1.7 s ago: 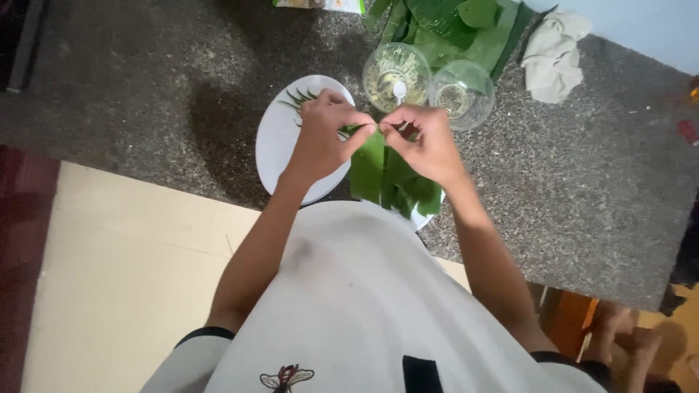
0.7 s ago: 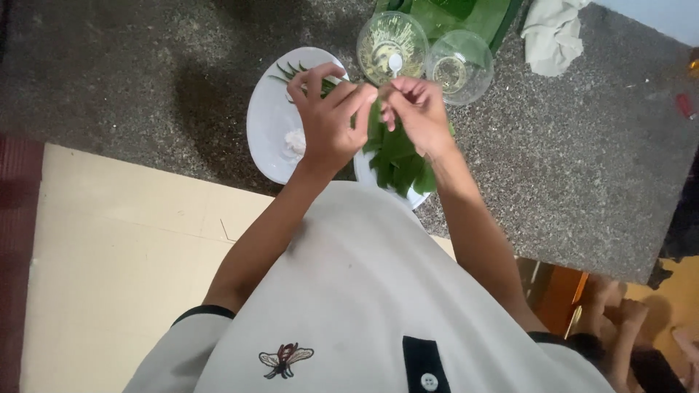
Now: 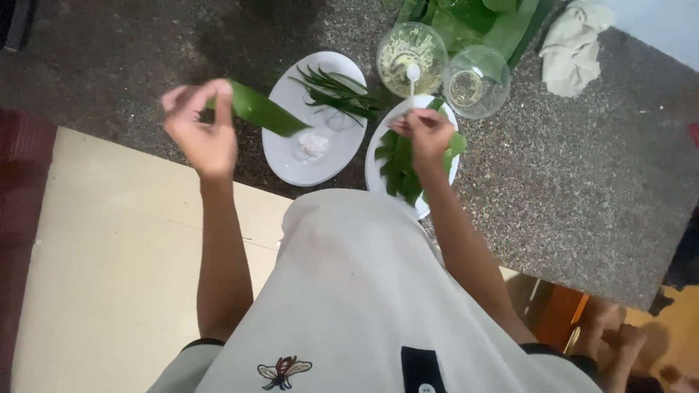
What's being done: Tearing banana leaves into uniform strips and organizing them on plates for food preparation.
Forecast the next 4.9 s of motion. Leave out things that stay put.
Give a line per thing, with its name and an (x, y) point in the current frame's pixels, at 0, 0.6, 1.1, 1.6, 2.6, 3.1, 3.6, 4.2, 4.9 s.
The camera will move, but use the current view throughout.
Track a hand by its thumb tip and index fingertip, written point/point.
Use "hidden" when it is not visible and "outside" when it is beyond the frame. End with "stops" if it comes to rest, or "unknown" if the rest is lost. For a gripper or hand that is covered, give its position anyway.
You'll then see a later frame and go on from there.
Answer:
long banana leaf strip: (260, 110) (337, 136) (358, 141) (366, 141) (289, 92) (289, 124) (352, 127) (357, 138) (354, 146)
left hand: (223, 85)/(228, 85) (328, 103)/(325, 100) (358, 110)/(361, 106) (374, 107)/(373, 110) (255, 61)/(253, 59) (263, 99)/(264, 99) (346, 101)/(348, 98) (357, 108)/(360, 101) (364, 109)/(362, 112)
right hand: (409, 112)/(412, 114) (368, 102)/(365, 95) (369, 113)/(364, 113) (377, 111)/(377, 114) (483, 127)/(481, 119) (375, 85)/(379, 86) (353, 101)/(351, 96) (363, 114)/(360, 111) (365, 112)/(368, 114)

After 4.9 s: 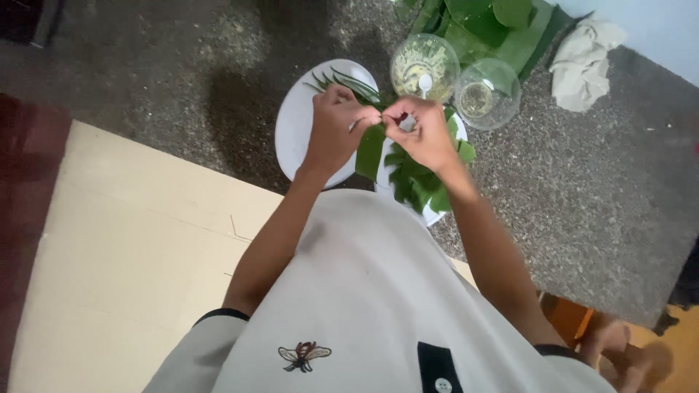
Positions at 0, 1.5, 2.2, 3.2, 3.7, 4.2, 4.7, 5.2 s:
long banana leaf strip: (369, 152) (387, 144) (267, 94) (372, 152) (384, 154) (379, 155) (389, 130) (272, 91)
left hand: (381, 116)/(378, 119) (393, 103)/(398, 108) (231, 80)/(231, 77) (373, 110)/(374, 106) (380, 108)/(387, 106) (380, 113)/(385, 120) (360, 110)/(384, 115) (235, 69)/(235, 66)
right hand: (382, 120)/(384, 122) (405, 105)/(402, 107) (473, 126)/(471, 127) (375, 116)/(373, 108) (389, 115)/(385, 112) (395, 115)/(389, 115) (409, 104)/(403, 113) (480, 137)/(478, 131)

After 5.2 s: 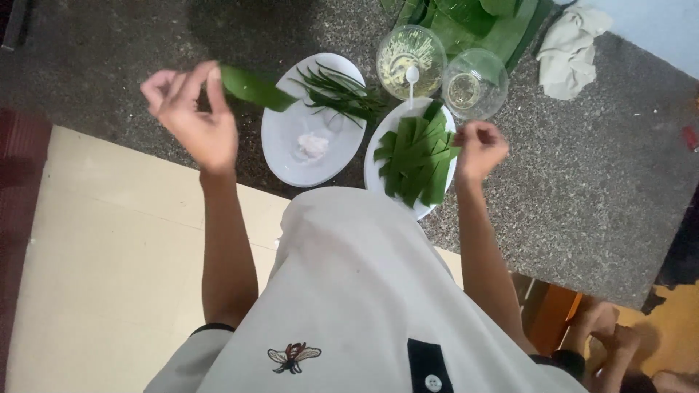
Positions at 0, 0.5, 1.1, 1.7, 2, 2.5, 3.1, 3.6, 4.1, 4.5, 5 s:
long banana leaf strip: (253, 88) (297, 130) (359, 141) (367, 143) (368, 143) (370, 154) (377, 141) (377, 143) (380, 150) (364, 157) (376, 157)
left hand: (213, 67)/(213, 63) (269, 102)/(270, 102) (361, 109)/(361, 105) (376, 101)/(373, 112) (372, 101)/(375, 115) (375, 100)/(378, 114) (352, 98)/(376, 106) (352, 107)/(373, 105) (364, 107)/(376, 110) (350, 108)/(359, 124) (355, 107)/(369, 123)
right hand: (468, 129)/(467, 122) (385, 101)/(382, 105) (368, 113)/(366, 104) (384, 107)/(384, 109) (386, 108)/(385, 109) (386, 108)/(385, 111) (384, 100)/(386, 98) (379, 102)/(382, 104) (380, 108)/(382, 107) (376, 115)/(377, 114) (383, 112)/(386, 115)

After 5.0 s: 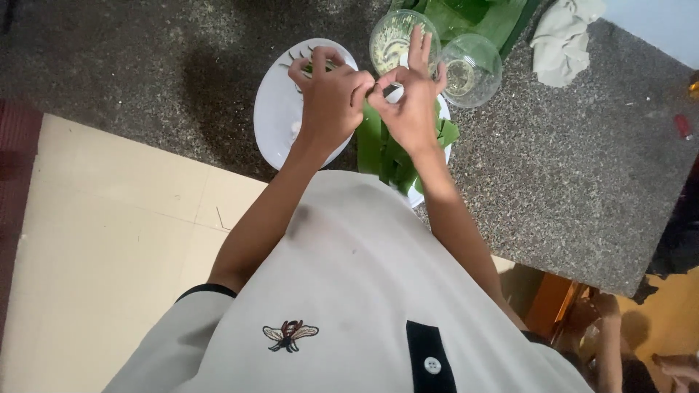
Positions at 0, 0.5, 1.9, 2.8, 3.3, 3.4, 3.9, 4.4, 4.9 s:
long banana leaf strip: (369, 138) (376, 145) (386, 151) (270, 117) (334, 120) (342, 120) (357, 122) (356, 128) (351, 131)
left hand: (347, 84)/(361, 101) (356, 87)/(366, 104) (359, 90)/(373, 100) (239, 91)/(237, 93) (321, 83)/(316, 80) (331, 77)/(331, 73) (347, 85)/(352, 79) (359, 87)/(358, 88) (336, 83)/(353, 90)
right hand: (375, 92)/(378, 95) (383, 99)/(384, 99) (386, 94)/(386, 101) (386, 81)/(389, 82) (352, 84)/(347, 81) (347, 92)/(346, 83) (357, 93)/(354, 89) (364, 92)/(363, 92) (369, 95)/(364, 95)

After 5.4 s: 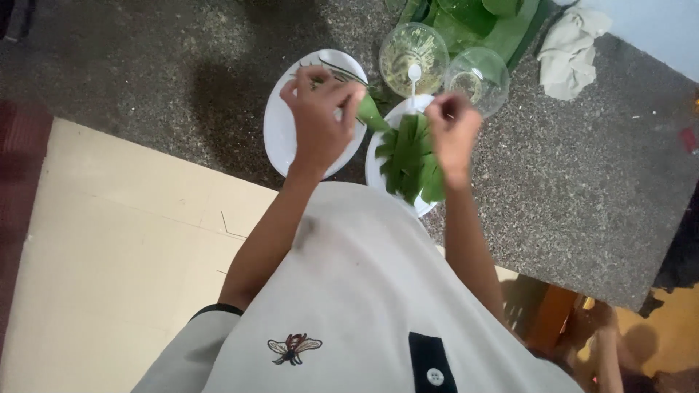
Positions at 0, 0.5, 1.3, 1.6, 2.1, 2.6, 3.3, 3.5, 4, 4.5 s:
long banana leaf strip: (369, 111) (313, 111) (403, 147) (408, 148) (401, 152) (405, 151) (409, 157) hidden hidden hidden
bunch of thin green leaf strands: (340, 76) (340, 76) (340, 76) (340, 76) (340, 76) (340, 76) (340, 76) (340, 76) outside outside
left hand: (354, 91)/(362, 97) (275, 90)/(277, 86) (392, 114)/(392, 116) (416, 118)/(416, 120) (409, 121)/(407, 124) (415, 121)/(414, 124) (402, 141)/(399, 136) (360, 127)/(355, 120) (322, 124)/(318, 110) (333, 118)/(331, 115)
right hand: (436, 108)/(430, 106) (514, 155)/(513, 155) (437, 130)/(440, 129) (419, 136)/(452, 141) (409, 140)/(456, 148) (436, 144)/(453, 149) (448, 149)/(455, 147) (381, 119)/(390, 110) (348, 106)/(349, 77) (356, 94)/(354, 86)

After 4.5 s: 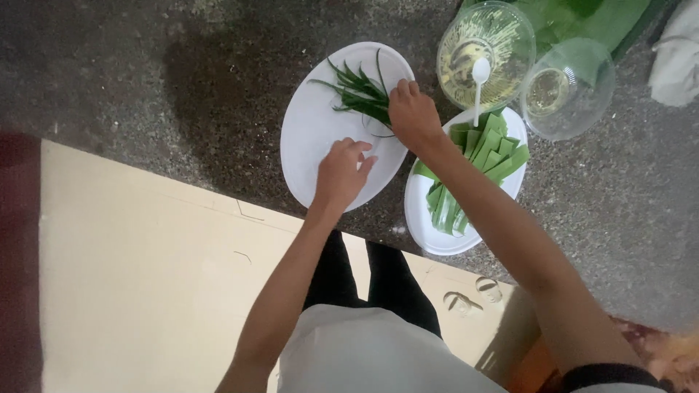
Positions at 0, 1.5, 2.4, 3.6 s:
bunch of thin green leaf strands: (369, 96) (361, 66) (602, 265) (532, 255)
short banana leaf piece: hidden (362, 100) (473, 152) hidden
left hand: (374, 157)/(371, 148) (381, 125)/(387, 122) (477, 176)/(468, 175) (519, 257)/(501, 239)
right hand: (399, 107)/(398, 97) (373, 82)/(381, 73) (562, 274)/(563, 275) (484, 240)/(476, 240)

